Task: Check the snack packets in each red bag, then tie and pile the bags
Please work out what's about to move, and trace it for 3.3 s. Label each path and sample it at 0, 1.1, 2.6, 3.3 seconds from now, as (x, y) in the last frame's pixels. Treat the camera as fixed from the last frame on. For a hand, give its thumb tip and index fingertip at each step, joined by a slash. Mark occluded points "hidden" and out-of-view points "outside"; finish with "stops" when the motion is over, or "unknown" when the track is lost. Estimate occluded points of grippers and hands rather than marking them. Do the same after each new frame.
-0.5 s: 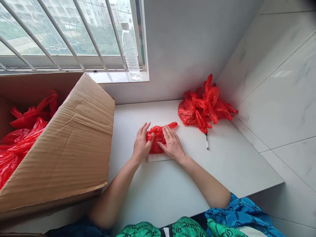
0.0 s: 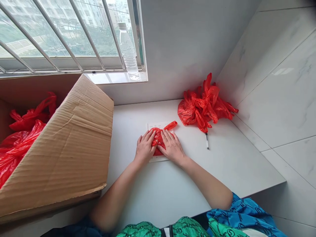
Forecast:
red plastic bag: (158, 141) (173, 136) (162, 149) (162, 149)
left hand: (155, 141)/(156, 132) (153, 138)/(155, 131) (162, 149)/(160, 134) (161, 149)/(161, 135)
right hand: (158, 145)/(161, 132) (181, 130)/(178, 134) (160, 145)/(161, 132) (160, 145)/(161, 133)

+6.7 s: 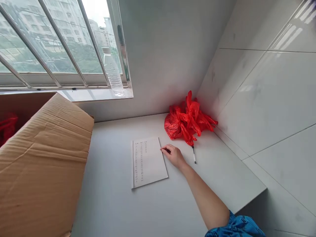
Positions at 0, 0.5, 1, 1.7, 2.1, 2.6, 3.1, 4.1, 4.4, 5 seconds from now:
red plastic bag: (173, 126) (173, 126) (172, 126) (141, 163) (147, 164) (149, 164) (146, 167) (138, 160) (148, 187) (154, 192)
right hand: (163, 150)/(161, 152) (165, 149)/(162, 147) (170, 134)/(172, 127) (155, 153)/(154, 154) (151, 161)/(153, 157) (157, 160)/(158, 158) (164, 154)/(166, 152) (168, 143)/(164, 138) (177, 173)/(174, 153) (171, 206)/(169, 203)

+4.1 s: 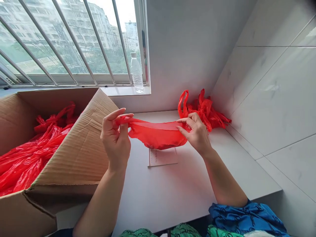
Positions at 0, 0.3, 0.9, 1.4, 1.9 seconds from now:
red plastic bag: (157, 134) (162, 158) (166, 160) (168, 152) (167, 152)
left hand: (128, 120)/(125, 112) (141, 159)/(147, 164) (148, 162)/(159, 167) (159, 169)/(166, 166) (157, 157)/(168, 155)
right hand: (179, 127)/(177, 123) (186, 155)/(184, 138) (179, 173)/(178, 172) (185, 149)/(180, 141) (175, 146)/(180, 147)

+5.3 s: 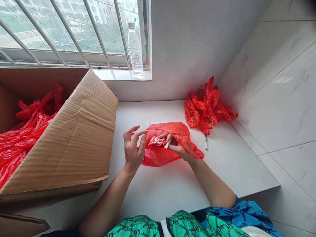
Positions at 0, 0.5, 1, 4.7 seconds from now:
red and white snack packet: hidden (159, 143) (164, 147) hidden
left hand: (145, 137)/(148, 134) (152, 140)/(150, 137) (156, 144)/(159, 140) (148, 141)/(143, 129)

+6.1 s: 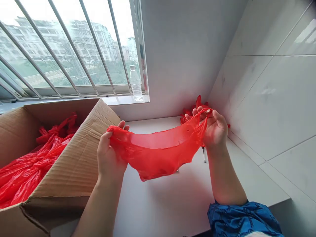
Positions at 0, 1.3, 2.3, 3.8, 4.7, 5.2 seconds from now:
red plastic bag: (158, 151) (165, 148) (163, 153) (165, 157) stops
left hand: (113, 130)/(120, 129) (163, 140)/(164, 142) (156, 131)/(162, 130) (161, 150)/(162, 143) (161, 153)/(163, 147) (161, 153)/(162, 151)
right hand: (214, 111)/(205, 114) (168, 125)/(162, 120) (167, 136)/(163, 134) (162, 152)/(162, 139) (162, 155)/(162, 146) (163, 156)/(162, 146)

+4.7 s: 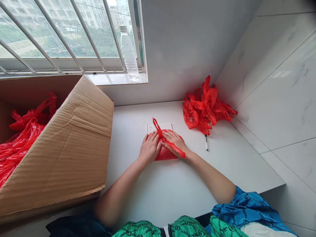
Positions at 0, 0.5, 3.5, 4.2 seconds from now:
left hand: (160, 141)/(162, 135) (160, 142)/(161, 139) (157, 186)/(160, 189) (162, 176)/(163, 181)
right hand: (162, 144)/(161, 134) (162, 145)/(162, 134) (168, 138)/(166, 138) (190, 114)/(189, 112)

